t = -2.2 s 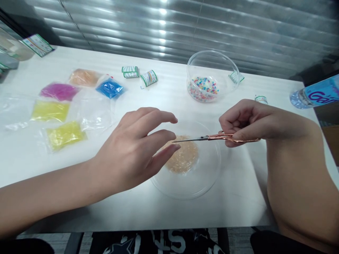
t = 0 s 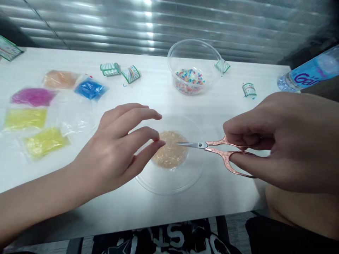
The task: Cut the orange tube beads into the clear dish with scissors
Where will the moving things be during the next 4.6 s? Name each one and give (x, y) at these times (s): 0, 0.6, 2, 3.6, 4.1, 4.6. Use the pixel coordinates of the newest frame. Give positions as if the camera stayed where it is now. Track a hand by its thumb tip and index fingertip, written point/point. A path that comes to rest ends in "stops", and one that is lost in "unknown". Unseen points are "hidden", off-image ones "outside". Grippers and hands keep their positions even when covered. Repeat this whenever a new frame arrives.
rose-gold scissors: (211, 147) hidden (187, 140) (176, 142) (185, 143) (184, 143)
left hand: (156, 144)/(157, 143) (148, 139)/(160, 131) (136, 146)/(139, 117) (144, 132)/(157, 117) (145, 131)/(160, 118) (146, 131)/(161, 119)

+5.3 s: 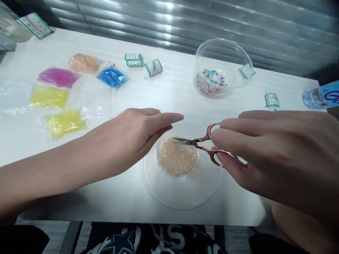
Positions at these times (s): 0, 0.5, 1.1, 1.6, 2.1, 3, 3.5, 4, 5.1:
rose-gold scissors: (200, 143) (200, 143) (216, 131) (225, 131) (215, 137) (199, 148) (199, 147) (228, 131) (232, 128)
left hand: (170, 127)/(184, 117) (171, 128)/(184, 118) (176, 144)/(179, 124) (169, 142)/(170, 136) (164, 137)/(164, 140) (163, 131)/(174, 134) (163, 132)/(173, 134) (183, 141)/(176, 119) (167, 124)/(162, 122)
right hand: (232, 147)/(228, 152) (230, 144)/(232, 154) (231, 136)/(244, 136) (238, 137)/(253, 132) unknown

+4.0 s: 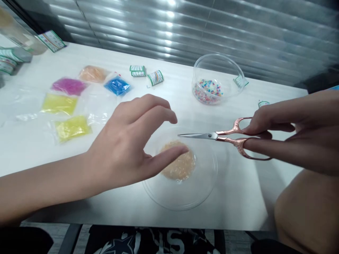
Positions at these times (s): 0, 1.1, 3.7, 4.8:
rose-gold scissors: (222, 136) (224, 134) hidden (226, 150)
left hand: (183, 145)/(177, 126) (169, 130)/(165, 128) (178, 146)/(170, 129) (180, 147)/(179, 144)
right hand: (242, 148)/(246, 137) (236, 149)/(253, 144) unknown

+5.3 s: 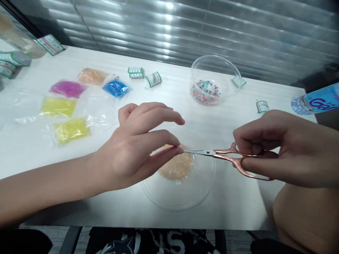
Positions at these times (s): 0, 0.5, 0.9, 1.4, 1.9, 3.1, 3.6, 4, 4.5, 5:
rose-gold scissors: (220, 154) (210, 162) (209, 160) (207, 158) (222, 150) (218, 156) (213, 155) (202, 163) (202, 162) (214, 151)
left hand: (178, 147)/(175, 147) (177, 146)/(174, 148) (173, 149)/(171, 153) (168, 149)/(170, 152) (174, 149)/(170, 144) (172, 152)/(173, 155) (171, 150)/(170, 154) (165, 148)/(162, 154) stops
right hand: (236, 168)/(263, 170) (226, 164)/(250, 173) (224, 163)/(247, 176) (221, 163)/(247, 171) (237, 162)/(270, 163) (229, 167)/(265, 164) (229, 164)/(259, 164) (215, 167)/(239, 176) (217, 167)/(234, 179) (227, 159)/(256, 158)

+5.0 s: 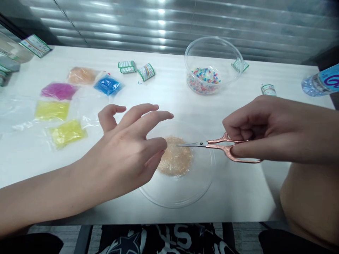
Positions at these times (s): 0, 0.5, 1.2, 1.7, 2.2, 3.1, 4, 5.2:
rose-gold scissors: (213, 145) (216, 144) (213, 147) (213, 146) (203, 153) (186, 167) (204, 147) (214, 147)
left hand: (162, 146)/(158, 152) (168, 147)/(165, 150) (168, 147)/(167, 152) (164, 148)/(165, 154) (159, 145)/(163, 151) (150, 138)/(162, 138) (151, 145)/(167, 134) (145, 154)/(167, 161)
right hand: (228, 152)/(261, 149) (234, 145)/(265, 149) (229, 155)/(262, 153) (227, 154)/(260, 151) unknown

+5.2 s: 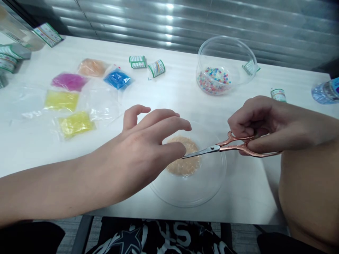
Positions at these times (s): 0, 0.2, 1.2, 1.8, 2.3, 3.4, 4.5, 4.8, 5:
rose-gold scissors: (225, 147) (224, 148) (218, 155) (216, 156) (222, 141) (207, 165) (199, 150) stops
left hand: (156, 148)/(177, 158) (158, 148)/(177, 158) (155, 150)/(170, 160) (160, 148)/(171, 158) (167, 141)/(170, 144) (158, 134)/(177, 132) (161, 133)/(184, 130) stops
right hand: (242, 149)/(261, 144) (241, 150)/(262, 146) (238, 162)/(271, 159) (235, 160)/(272, 165) (245, 148)/(269, 154) (225, 169)/(240, 176) (231, 163)/(233, 168) (231, 165)/(233, 171) (231, 162)/(232, 172)

